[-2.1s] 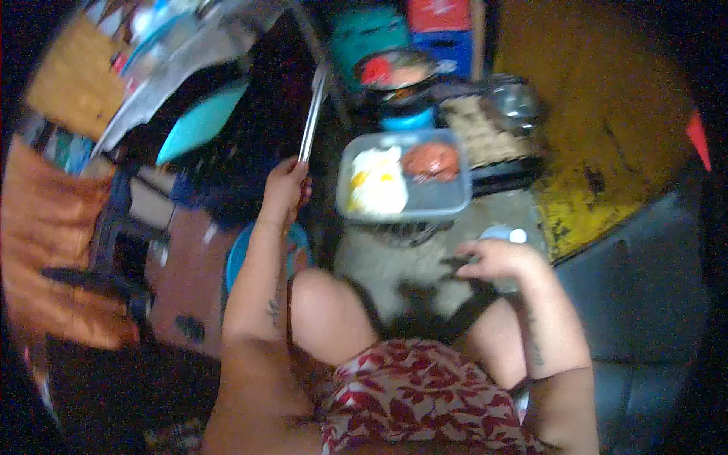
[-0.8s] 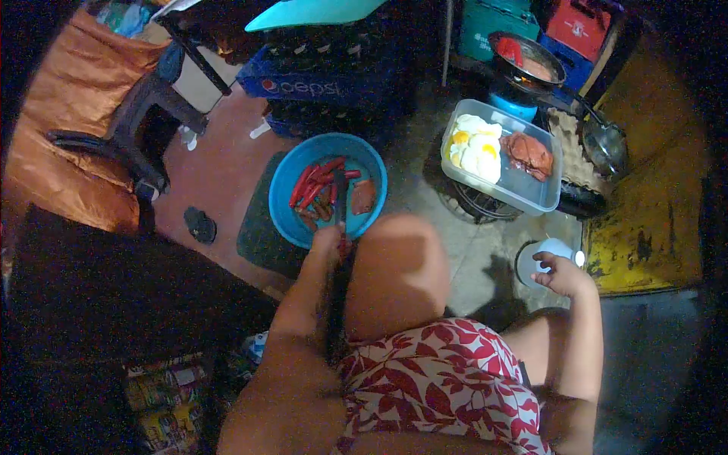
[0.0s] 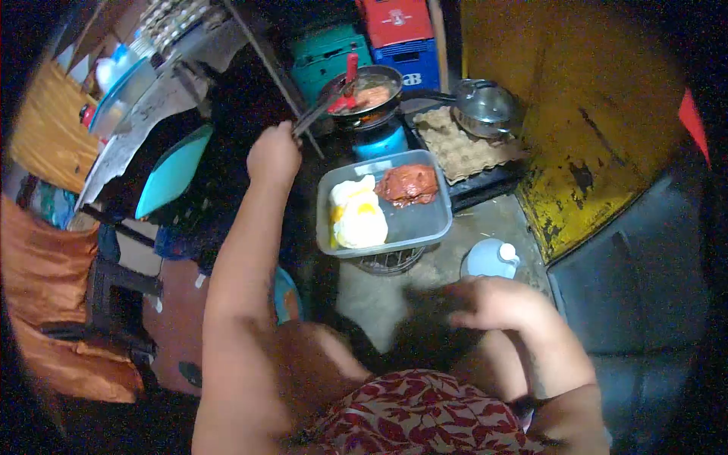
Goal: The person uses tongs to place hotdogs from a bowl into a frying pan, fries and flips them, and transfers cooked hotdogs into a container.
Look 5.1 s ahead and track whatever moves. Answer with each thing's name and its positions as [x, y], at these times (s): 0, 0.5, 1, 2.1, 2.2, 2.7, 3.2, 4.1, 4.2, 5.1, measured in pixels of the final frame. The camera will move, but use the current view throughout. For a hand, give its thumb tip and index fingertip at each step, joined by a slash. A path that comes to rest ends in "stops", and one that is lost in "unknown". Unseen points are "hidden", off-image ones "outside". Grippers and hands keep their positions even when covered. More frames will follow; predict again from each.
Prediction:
metal tongs with red handle: [317, 110] [363, 80] [350, 92] [252, 338] [252, 329] [251, 330] [265, 328] [310, 141] [331, 117] [376, 88]
red hotdog: [351, 72] [374, 80] stops
red hotdog: hidden hidden hidden [265, 307] [265, 307] [265, 307] [275, 307] [325, 87] [344, 80] [378, 81]
left hand: [292, 137]/[287, 138] [353, 79]/[347, 79] [327, 93]/[320, 97] [254, 358]/[250, 357] [249, 349]/[246, 348] [243, 348]/[243, 348] [265, 351]/[259, 349] [311, 167]/[312, 170] [332, 135]/[334, 142] [375, 72]/[382, 78]
right hand: [455, 322]/[446, 293] [481, 311]/[466, 283] [471, 320]/[461, 292] [431, 328]/[432, 299] [434, 324]/[437, 297] [451, 321]/[451, 294] [450, 325]/[450, 294] [460, 320]/[452, 295] [463, 316]/[456, 291] [485, 325]/[472, 296]

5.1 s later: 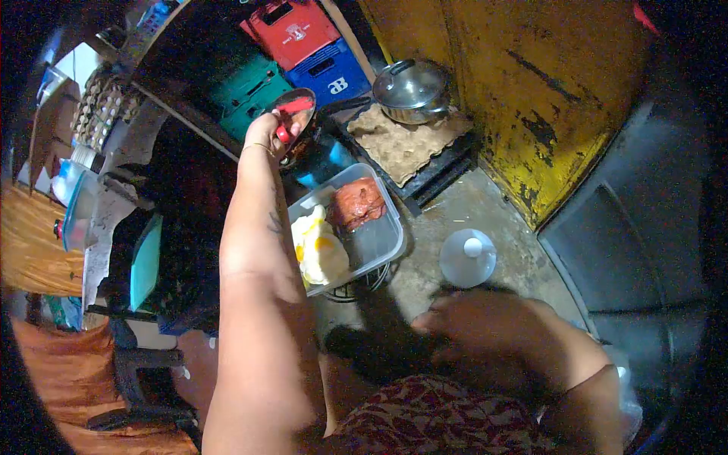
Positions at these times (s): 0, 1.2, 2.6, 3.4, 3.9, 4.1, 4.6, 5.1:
metal tongs with red handle: [283, 124] [208, 292] [255, 180] [258, 169] [256, 171] [257, 168] [254, 162] [250, 168]
left hand: [276, 109]/[285, 111] [220, 315]/[229, 313] [241, 202]/[241, 196] [240, 188]/[243, 184] [243, 191]/[243, 186] [248, 190]/[247, 186] [251, 187]/[243, 186] [234, 190]/[236, 189]
right hand: [438, 357]/[421, 327] [408, 360]/[408, 324] [440, 362]/[425, 336] [481, 396]/[478, 365] [451, 376]/[444, 342] [447, 376]/[444, 346] [433, 372]/[431, 344] [420, 366]/[413, 338]

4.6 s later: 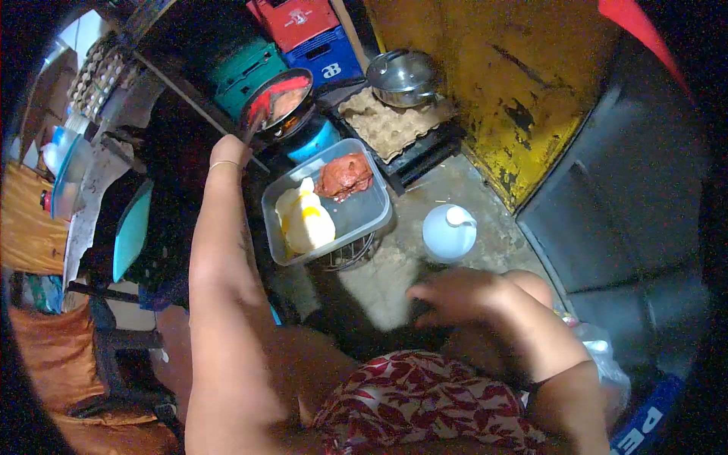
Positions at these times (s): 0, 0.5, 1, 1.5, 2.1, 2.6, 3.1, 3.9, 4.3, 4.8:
metal tongs with red handle: [253, 129] [249, 132] [256, 119] [238, 128] [248, 129] [260, 120] [266, 111] [254, 114] [251, 123] [256, 119]
left hand: [248, 151]/[239, 151] [233, 151]/[233, 152] [239, 129]/[240, 130] [214, 141]/[218, 141] [225, 139]/[227, 140] [236, 136]/[237, 135] [245, 122]/[245, 123] [233, 137]/[232, 133] [225, 141]/[226, 139] [229, 135]/[231, 135]
right hand: [423, 325]/[419, 299] [409, 319]/[401, 293] [412, 322]/[404, 293] [424, 323]/[411, 292] [417, 323]/[413, 293] [424, 315]/[418, 287] [419, 310]/[413, 283] stops

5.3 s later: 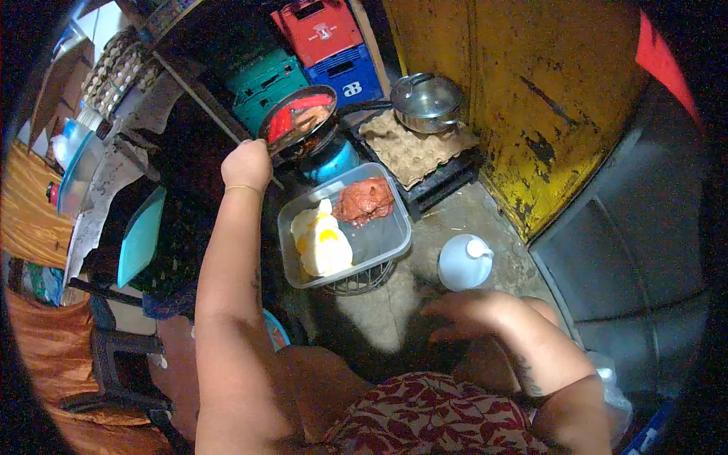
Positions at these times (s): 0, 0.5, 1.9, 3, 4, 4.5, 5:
metal tongs with red handle: [287, 140] [289, 139] [270, 273] [271, 282] [259, 203] [243, 165] [272, 147]
left hand: [257, 153]/[259, 153] [265, 160]/[266, 160] [254, 309]/[247, 300] [256, 320]/[247, 312] [252, 243]/[240, 230] [227, 180]/[225, 175] [245, 162]/[246, 163]

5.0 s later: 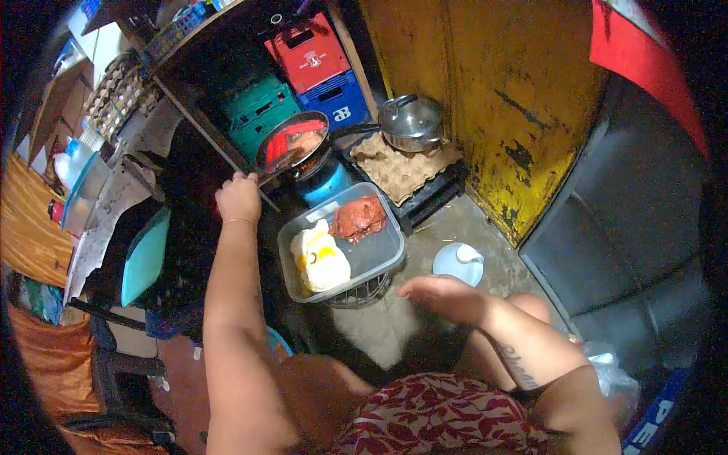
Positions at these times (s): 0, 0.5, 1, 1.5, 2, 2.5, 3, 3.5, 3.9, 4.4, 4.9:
metal tongs with red handle: [273, 169] [279, 158] [273, 165] [286, 159] [287, 164] [272, 168] [263, 176] [263, 178] [267, 167] [264, 175] [272, 170]
left hand: [249, 183]/[249, 184] [255, 176]/[257, 176] [246, 174]/[246, 175] [263, 180]/[263, 177] [277, 189]/[267, 192] [258, 191]/[255, 189] [247, 200]/[246, 201] [245, 195]/[243, 196] [247, 181]/[246, 183] [248, 198]/[247, 197] [258, 192]/[258, 193]
right hand: [412, 292]/[402, 297] [405, 320]/[402, 309] [408, 323]/[405, 308] [408, 326]/[402, 311] [415, 329]/[407, 312] [411, 333]/[403, 315] [406, 333]/[401, 312] [406, 327]/[400, 309] stops

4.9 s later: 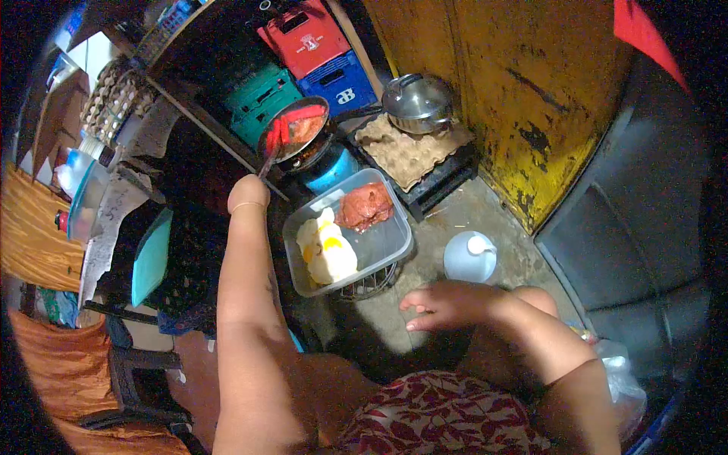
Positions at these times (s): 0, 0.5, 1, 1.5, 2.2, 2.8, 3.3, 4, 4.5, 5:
metal tongs with red handle: [268, 163] [271, 158] [261, 164] [267, 158] [264, 159] [259, 158] [260, 164] [269, 159] [258, 159] [246, 175]
left hand: [255, 187]/[255, 188] [263, 176]/[262, 176] [254, 184]/[249, 189] [250, 175]/[251, 176] [255, 181]/[251, 184] [248, 181]/[246, 181] [248, 189]/[247, 190] [256, 182]/[255, 186] [250, 185]/[248, 186] [247, 201]/[240, 204]

